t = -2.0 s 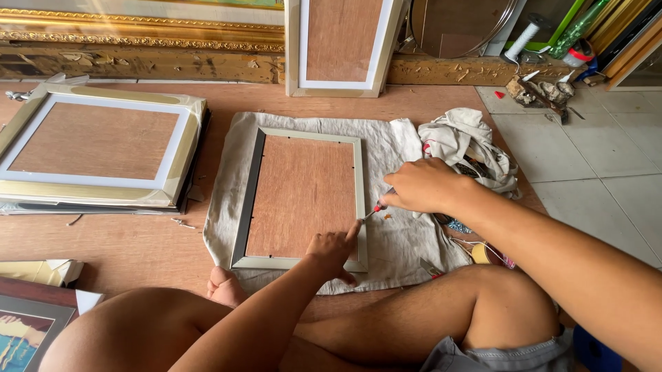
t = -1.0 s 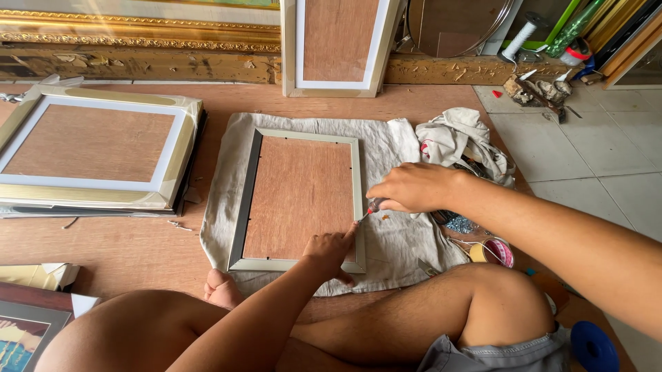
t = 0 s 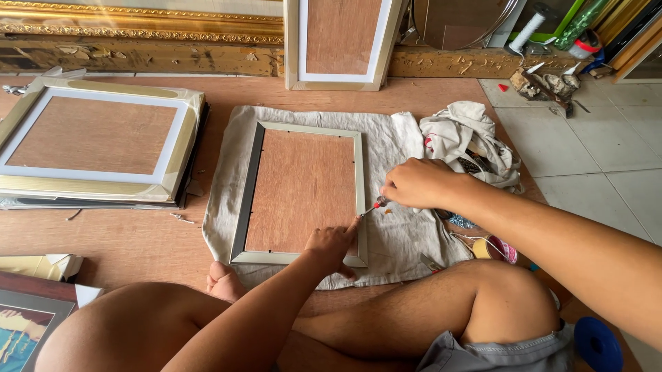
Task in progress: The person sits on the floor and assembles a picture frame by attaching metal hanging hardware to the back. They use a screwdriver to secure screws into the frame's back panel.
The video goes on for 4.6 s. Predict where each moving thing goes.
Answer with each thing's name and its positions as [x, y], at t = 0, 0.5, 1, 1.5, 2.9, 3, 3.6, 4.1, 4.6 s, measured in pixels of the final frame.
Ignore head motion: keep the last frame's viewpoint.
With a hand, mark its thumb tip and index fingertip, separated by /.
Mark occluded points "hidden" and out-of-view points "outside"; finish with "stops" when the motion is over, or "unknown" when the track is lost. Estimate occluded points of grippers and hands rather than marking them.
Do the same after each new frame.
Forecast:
right hand: [387, 192]/[399, 205] [379, 202]/[375, 200] [397, 191]/[389, 196] [391, 201]/[391, 185] [386, 202]/[386, 181] [404, 187]/[387, 193] [387, 199]/[391, 181] [383, 200]/[380, 197] [408, 187]/[393, 191]

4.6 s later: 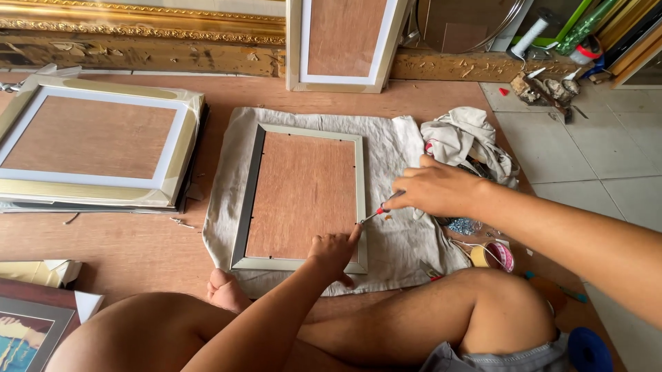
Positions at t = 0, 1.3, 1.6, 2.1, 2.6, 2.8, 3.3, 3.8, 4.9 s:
right hand: [409, 198]/[393, 202] [381, 205]/[383, 203] [393, 202]/[388, 208] [382, 206]/[386, 197] [378, 205]/[378, 204] [383, 205]/[379, 200] [376, 200]/[382, 212] [385, 202]/[387, 208] [385, 210]/[381, 199]

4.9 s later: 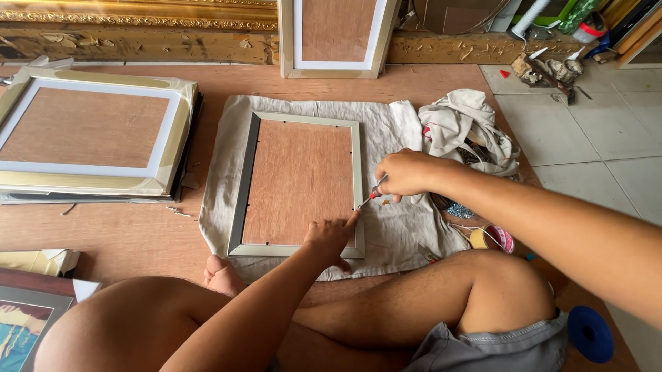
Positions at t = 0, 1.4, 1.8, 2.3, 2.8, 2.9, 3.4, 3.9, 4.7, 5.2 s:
right hand: [380, 194]/[377, 184] [393, 192]/[396, 195] [385, 196]/[380, 200] [402, 192]/[374, 181] [366, 186]/[370, 188] [369, 189]/[372, 180] [370, 183]/[370, 184] [386, 193]/[383, 195] [380, 202]/[375, 206] [398, 187]/[374, 183]

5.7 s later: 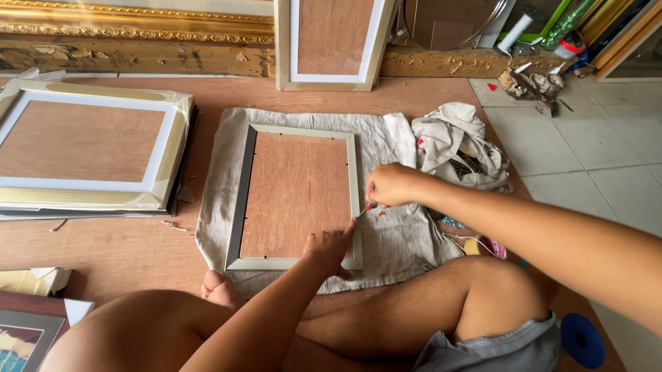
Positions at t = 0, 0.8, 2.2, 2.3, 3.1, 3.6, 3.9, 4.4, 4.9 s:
silver picture frame with plywood backing: [297, 196] [297, 197] [298, 195] [298, 195] [300, 196] [300, 196] [301, 199] [325, 191] [337, 193]
screwdriver with red and clear handle: [369, 207] [374, 209] [366, 204] [368, 202] [399, 217] [400, 185] [382, 193] [409, 171] [431, 171]
left hand: [351, 282]/[352, 221] [353, 281]/[354, 221] [356, 276]/[353, 223] [355, 277]/[353, 220] [352, 260]/[338, 226] [249, 193]/[229, 201] [259, 193]/[228, 204] [285, 207]/[259, 217] [301, 218]/[284, 218]
right hand: [369, 201]/[370, 204] [376, 209]/[384, 194] [360, 191]/[362, 196] [362, 199]/[369, 181] [414, 219]/[410, 233] [387, 205]/[390, 205] [374, 212]/[375, 204] [394, 185]/[400, 180] [412, 178]/[413, 176]

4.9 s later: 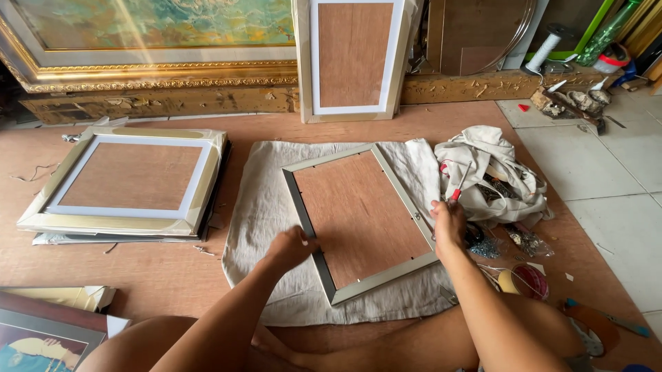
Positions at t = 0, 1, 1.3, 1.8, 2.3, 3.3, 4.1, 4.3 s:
screwdriver with red and clear handle: [455, 196] [363, 226] [368, 220] [360, 226] [373, 218] [368, 232] [364, 229] [362, 229]
small metal hanger with screw: hidden [343, 235] [343, 233] [350, 231] [358, 228] hidden [349, 240] [349, 242]
left hand: [322, 245]/[306, 245] [323, 186]/[344, 213] [321, 184]/[343, 213] [317, 185]/[344, 211] [356, 226]/[355, 226] [330, 239]/[328, 235] [347, 244]/[343, 240] [346, 243]/[344, 240]
right hand: [434, 203]/[437, 202] [347, 237]/[354, 234] [355, 229]/[357, 227] [346, 235]/[355, 245] [363, 229]/[361, 234] [354, 242]/[358, 245] [353, 242]/[351, 238] [351, 242]/[350, 238]

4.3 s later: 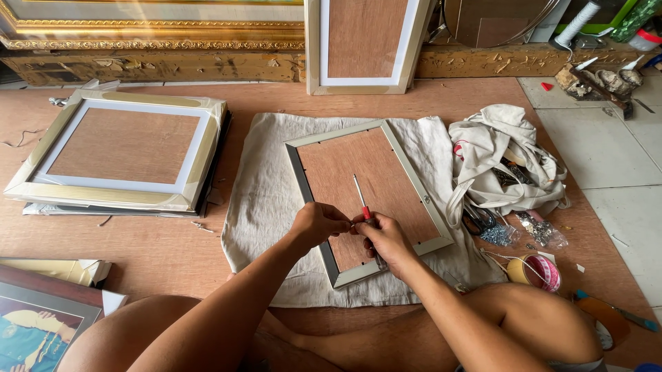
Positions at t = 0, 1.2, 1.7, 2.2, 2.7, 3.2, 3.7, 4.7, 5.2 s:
screwdriver with red and clear handle: [367, 213] [373, 211] [375, 210] [376, 209] [374, 211] [377, 210] [411, 226] [348, 229] [329, 222]
small metal hanger with screw: [353, 225] [354, 220] [358, 222] [355, 222] [355, 224] [356, 226] [343, 221] [317, 228] [319, 230]
left hand: [349, 227]/[348, 223] [352, 225]/[351, 218] [357, 226]/[353, 221] [350, 228]/[349, 223] [352, 230]/[350, 226] [352, 230]/[351, 226] [340, 227]/[341, 225] [309, 234]/[314, 224] [309, 234]/[313, 233]
right hand: [355, 226]/[353, 222] [351, 224]/[360, 217] [362, 219]/[361, 217] [358, 221]/[365, 216] [359, 216]/[362, 218] [361, 218]/[365, 218] [400, 224]/[399, 227] [373, 236]/[360, 221] [344, 223]/[346, 215]

